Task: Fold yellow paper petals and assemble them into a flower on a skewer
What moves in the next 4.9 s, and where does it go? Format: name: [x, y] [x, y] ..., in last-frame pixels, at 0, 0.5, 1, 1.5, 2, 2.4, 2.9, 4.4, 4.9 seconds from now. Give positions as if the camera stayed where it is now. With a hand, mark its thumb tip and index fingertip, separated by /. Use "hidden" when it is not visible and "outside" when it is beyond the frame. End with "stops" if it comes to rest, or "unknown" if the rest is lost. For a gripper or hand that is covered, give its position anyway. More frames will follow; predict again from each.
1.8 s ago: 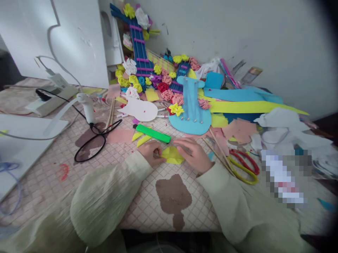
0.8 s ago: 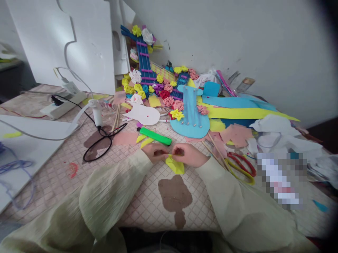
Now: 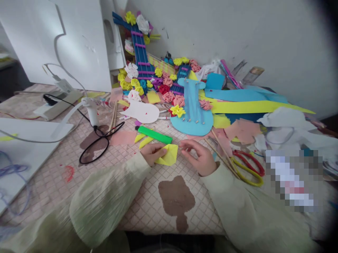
left hand: [169, 150]/[171, 151] [163, 153]/[167, 153] [167, 166]/[168, 162] [168, 160]/[167, 160] [167, 160]/[163, 161] [166, 155]/[165, 155] [168, 159]/[162, 157] [169, 159]/[164, 161] [168, 158]/[161, 160]
right hand: [184, 152]/[179, 143] [182, 157]/[178, 159] [180, 160]/[178, 161] [179, 160]/[179, 160] [179, 159]/[180, 160] [179, 159]/[180, 160] [178, 161]/[180, 161] [178, 157]/[180, 160] [174, 158]/[180, 158]

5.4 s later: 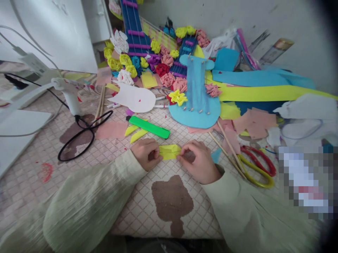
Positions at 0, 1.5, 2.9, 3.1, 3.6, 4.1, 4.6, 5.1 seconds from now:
yellow paper petal: [170, 152] [166, 150] [170, 152] [174, 145] [161, 148] [163, 133] [168, 145] [163, 149]
yellow paper petal: [138, 135] [138, 135] [138, 135] [138, 135] [143, 136] [149, 138] [155, 139] [157, 138]
green utility knife: [149, 127] [149, 127] [149, 127] [149, 127] [147, 128] [147, 121] stops
left hand: [161, 156]/[154, 158] [166, 154]/[166, 146] [163, 154]/[162, 160] [165, 151]/[165, 156] [144, 136]/[141, 140] unknown
right hand: [179, 156]/[182, 156] [173, 152]/[175, 149] [178, 150]/[174, 149] [178, 152]/[174, 144] [160, 143]/[161, 143] [163, 131]/[160, 128] [167, 143]/[168, 143] [164, 148]/[165, 148]

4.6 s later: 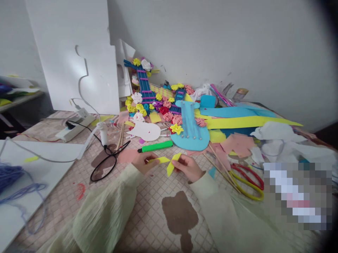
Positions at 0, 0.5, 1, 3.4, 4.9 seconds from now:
yellow paper petal: [173, 164] [170, 166] [170, 168] [153, 152] hidden
yellow paper rectangle: [217, 136] [217, 136] [217, 136] [217, 136] [229, 121]
left hand: [159, 162]/[158, 163] [164, 161]/[163, 162] [166, 165]/[168, 164] unknown
right hand: [172, 161]/[173, 163] [170, 165]/[171, 166] [170, 165]/[171, 167] [161, 148]/[158, 144] [233, 123]/[229, 123]

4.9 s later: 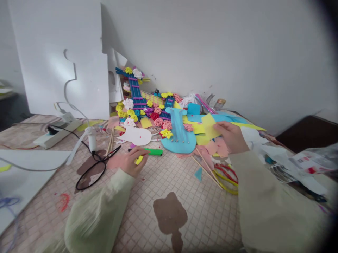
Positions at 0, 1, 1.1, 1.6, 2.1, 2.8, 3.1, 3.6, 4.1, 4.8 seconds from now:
yellow paper rectangle: [211, 126] [162, 169] [161, 164] [162, 162] [162, 170] [163, 179] [164, 180] [164, 176] stops
left hand: [147, 157]/[149, 154] [148, 159]/[154, 155] [151, 162]/[152, 152] [158, 168]/[157, 166] [161, 170]/[159, 168] [164, 174]/[164, 179] [164, 175]/[164, 180] [163, 172]/[163, 177] stops
right hand: [213, 128]/[210, 128] [172, 165]/[167, 164] [173, 163]/[169, 163] [174, 163]/[174, 168] [170, 165]/[171, 157] [170, 167]/[169, 166] [170, 167]/[170, 167] [170, 166]/[170, 169] [169, 166]/[170, 172] [165, 173]/[166, 176]

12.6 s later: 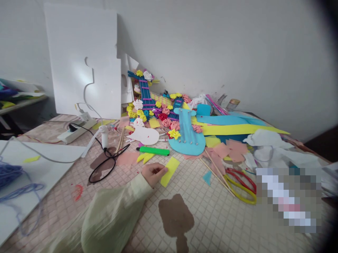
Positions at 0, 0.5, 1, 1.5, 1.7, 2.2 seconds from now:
yellow paper rectangle: [170, 171] [169, 170] [171, 166] [174, 177] [171, 176] [174, 174]
left hand: [168, 169]/[166, 174] [168, 168]/[165, 172] [168, 168]/[167, 171] [170, 170]/[171, 174] [169, 171]/[168, 174] [171, 176]/[172, 177]

